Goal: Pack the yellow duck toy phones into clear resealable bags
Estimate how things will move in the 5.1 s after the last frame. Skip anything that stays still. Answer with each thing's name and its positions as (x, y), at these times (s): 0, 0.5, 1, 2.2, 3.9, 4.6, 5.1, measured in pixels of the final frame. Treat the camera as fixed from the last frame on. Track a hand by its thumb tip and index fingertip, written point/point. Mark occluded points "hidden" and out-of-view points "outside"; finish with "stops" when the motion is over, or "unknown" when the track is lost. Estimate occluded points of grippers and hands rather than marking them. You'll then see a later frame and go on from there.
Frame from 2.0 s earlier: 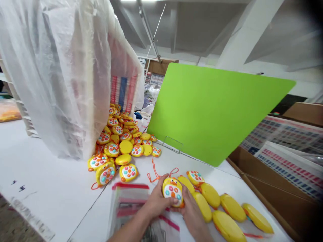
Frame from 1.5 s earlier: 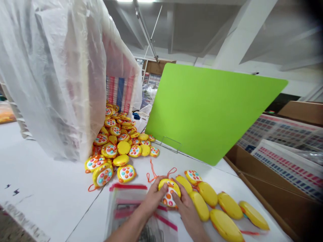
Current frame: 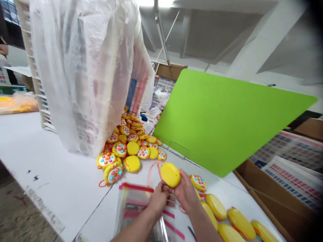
yellow duck toy phone: (171, 175) (183, 193) (180, 200) (179, 200) outside stops
yellow duck toy phone: (161, 156) (161, 156) (161, 156) (161, 156) (161, 162) (184, 203) (182, 203)
left hand: (173, 187)/(170, 187) (175, 186)/(177, 184) (188, 204)/(178, 182) (188, 204)/(175, 179) (167, 178)/(167, 180) (185, 198)/(182, 188) (186, 197)/(183, 189)
right hand: (179, 169)/(166, 170) (185, 198)/(183, 187) (190, 197)/(187, 193) (193, 200)/(188, 190) (162, 159)/(163, 157) (189, 198)/(186, 192) (192, 199)/(186, 190)

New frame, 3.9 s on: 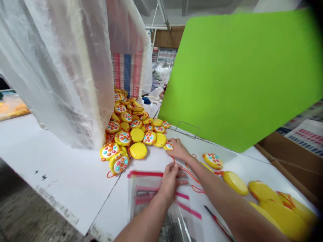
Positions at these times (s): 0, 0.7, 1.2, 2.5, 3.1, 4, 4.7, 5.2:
yellow duck toy phone: (169, 145) (196, 185) (193, 186) (220, 177) (223, 178) stops
yellow duck toy phone: (160, 140) (160, 140) (160, 140) (160, 140) (184, 185) (197, 186) (197, 187) hidden
left hand: (176, 162)/(176, 163) (199, 183)/(195, 171) (201, 182)/(195, 172) (193, 178)/(195, 176) (222, 213)/(211, 231) (207, 200)/(193, 168) (208, 207)/(193, 166) (182, 166)/(176, 161)
right hand: (170, 142)/(171, 140) (204, 182)/(200, 174) (208, 183)/(199, 172) (228, 182)/(234, 171) (193, 194)/(189, 183) (209, 183)/(199, 172) (205, 184)/(199, 170) (216, 176)/(222, 162)

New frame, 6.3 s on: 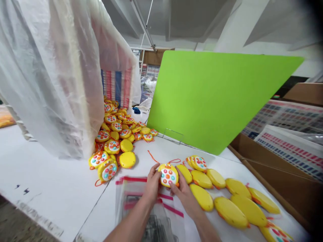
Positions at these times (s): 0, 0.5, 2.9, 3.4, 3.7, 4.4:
yellow duck toy phone: (168, 175) (174, 183) (255, 195) stops
yellow duck toy phone: (127, 159) (127, 159) (177, 175) (170, 177) (173, 180) (171, 182)
left hand: (162, 171)/(160, 164) (181, 198)/(170, 167) (172, 182)/(169, 165) (167, 171)/(165, 166) (178, 186)/(170, 167) (173, 177)/(170, 171)
right hand: (171, 181)/(176, 167) (178, 178)/(175, 173) unknown

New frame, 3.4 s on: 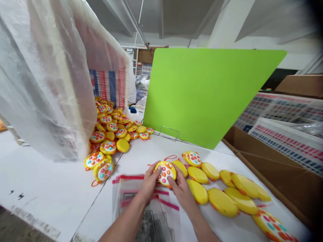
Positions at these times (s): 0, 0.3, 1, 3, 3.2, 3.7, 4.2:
yellow duck toy phone: (104, 171) (104, 171) (104, 171) (104, 171) (104, 171) (104, 171) (143, 160)
left hand: (162, 167)/(161, 163) (172, 182)/(165, 164) (167, 173)/(164, 168) (163, 168)/(162, 166) (159, 166)/(164, 166) (160, 166)/(161, 168) unknown
right hand: (169, 176)/(172, 164) (175, 173)/(175, 164) (174, 174)/(170, 166) (168, 170)/(168, 158) (174, 173)/(174, 161) (112, 174)/(113, 153) (140, 161)/(143, 159)

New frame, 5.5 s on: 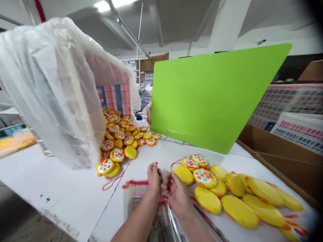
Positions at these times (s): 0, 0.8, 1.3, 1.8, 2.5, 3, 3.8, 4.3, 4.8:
yellow duck toy phone: (104, 167) (104, 167) (104, 167) (104, 167) (109, 165) (160, 185) (152, 187) (160, 181) (198, 146)
yellow duck toy phone: (113, 171) (113, 171) (113, 171) (113, 171) (113, 171) (113, 171) (113, 171) (113, 171) (122, 167)
right hand: (171, 173)/(168, 178) (143, 212)/(138, 199) (153, 205)/(147, 204) (148, 192)/(145, 191) (161, 182)/(153, 179) (162, 180)/(154, 176) (154, 185)/(152, 177) (161, 177)/(162, 169) (165, 175)/(161, 173)

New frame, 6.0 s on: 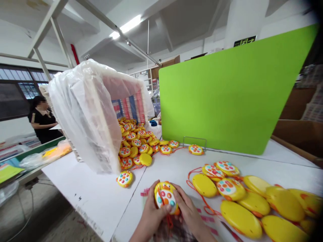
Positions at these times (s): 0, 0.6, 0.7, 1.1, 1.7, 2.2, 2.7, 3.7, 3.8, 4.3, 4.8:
yellow duck toy phone: (166, 198) (214, 210) stops
yellow duck toy phone: (125, 179) (127, 178) (128, 177) (171, 192) (166, 197) (168, 198) (165, 201) hidden hidden hidden hidden
yellow duck toy phone: (146, 159) (146, 159) (146, 159) (146, 159) (146, 159) (146, 159) (146, 159) (147, 157) (149, 157) (171, 188) (171, 186)
left hand: (172, 207)/(160, 183) (132, 180)/(128, 171) (131, 180)/(129, 172) (173, 207)/(171, 184) (163, 193)/(161, 185) (173, 207)/(160, 181) (161, 192)/(161, 190) (147, 162)/(150, 155) (150, 161)/(153, 156) (169, 176)/(170, 174) (173, 193)/(164, 172)
right hand: (173, 191)/(168, 185) (198, 182)/(194, 177) (192, 182)/(188, 178) (176, 187)/(168, 184) (170, 196)/(165, 184) (173, 193)/(166, 185) (168, 197)/(165, 186) (190, 180)/(186, 176) (188, 179)/(182, 176) (176, 186)/(172, 184) (179, 185)/(174, 180)

